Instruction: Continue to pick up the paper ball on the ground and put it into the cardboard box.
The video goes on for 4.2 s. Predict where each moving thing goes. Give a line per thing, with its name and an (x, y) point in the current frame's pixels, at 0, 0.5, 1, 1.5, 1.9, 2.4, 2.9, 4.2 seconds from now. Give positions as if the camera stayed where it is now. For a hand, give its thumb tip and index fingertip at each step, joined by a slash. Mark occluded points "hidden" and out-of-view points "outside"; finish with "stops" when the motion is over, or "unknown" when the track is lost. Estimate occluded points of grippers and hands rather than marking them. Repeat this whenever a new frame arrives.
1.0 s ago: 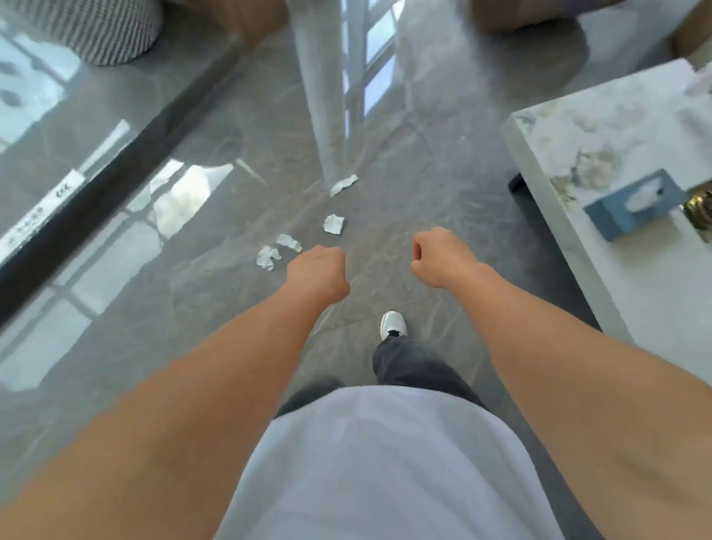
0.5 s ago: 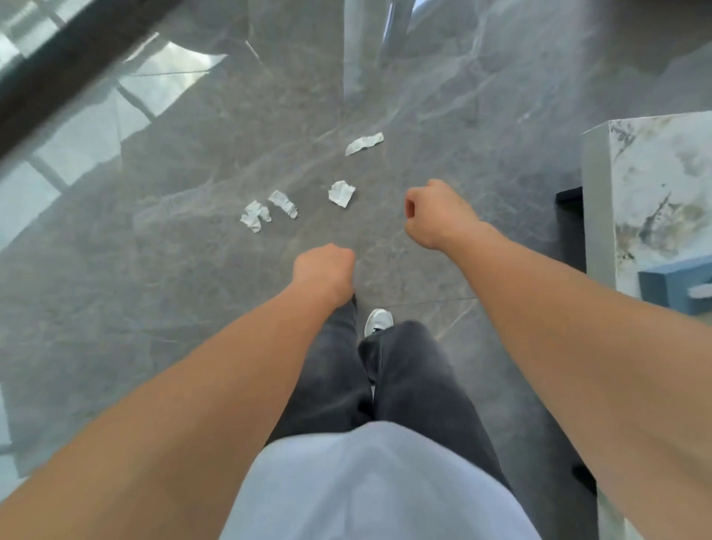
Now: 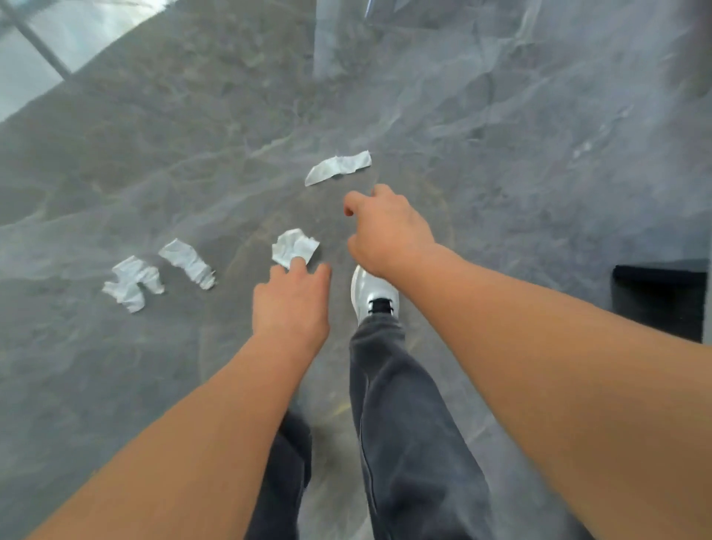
crumpled white paper ball: (294, 247) (285, 246) (295, 229) (282, 234) hidden hidden hidden outside
long crumpled white paper: (338, 167) (338, 167) (337, 174) hidden hidden hidden hidden outside
left hand: (305, 305)/(316, 279) (298, 269)/(307, 258) (303, 251)/(312, 248) (290, 257)/(301, 255) (334, 244)/(346, 234) unknown
right hand: (360, 231)/(350, 209) (334, 201)/(323, 189) (348, 204)/(330, 186) (336, 191)/(326, 188) (437, 266)/(414, 248) outside unknown

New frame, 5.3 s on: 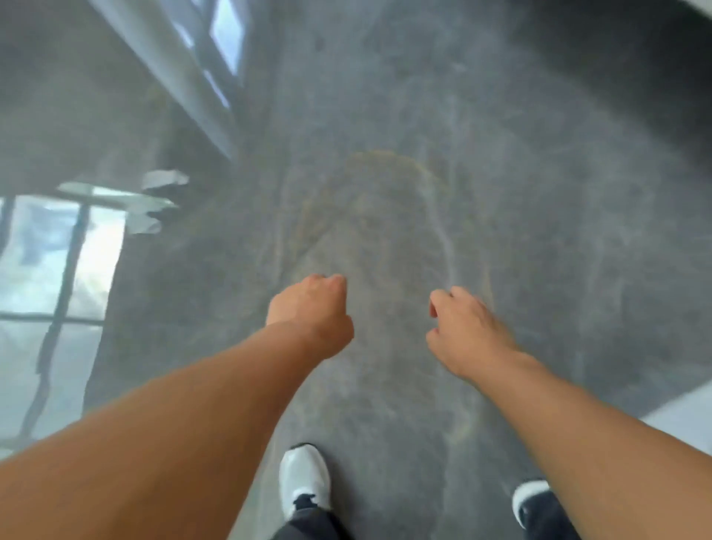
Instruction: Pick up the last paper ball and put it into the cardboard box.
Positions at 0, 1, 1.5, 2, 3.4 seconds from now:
crumpled white paper strip: (165, 178) (156, 177) (166, 185) (246, 201) hidden
crumpled white paper wad: (145, 214) (141, 210) (156, 217) (182, 242) hidden
left hand: (340, 310)/(339, 297) (148, 230)/(145, 204) (140, 217)/(140, 217) (147, 253)/(158, 244) outside
right hand: (435, 323)/(435, 308) (160, 195)/(146, 183) (160, 176)/(162, 181) (244, 192)/(251, 194) outside

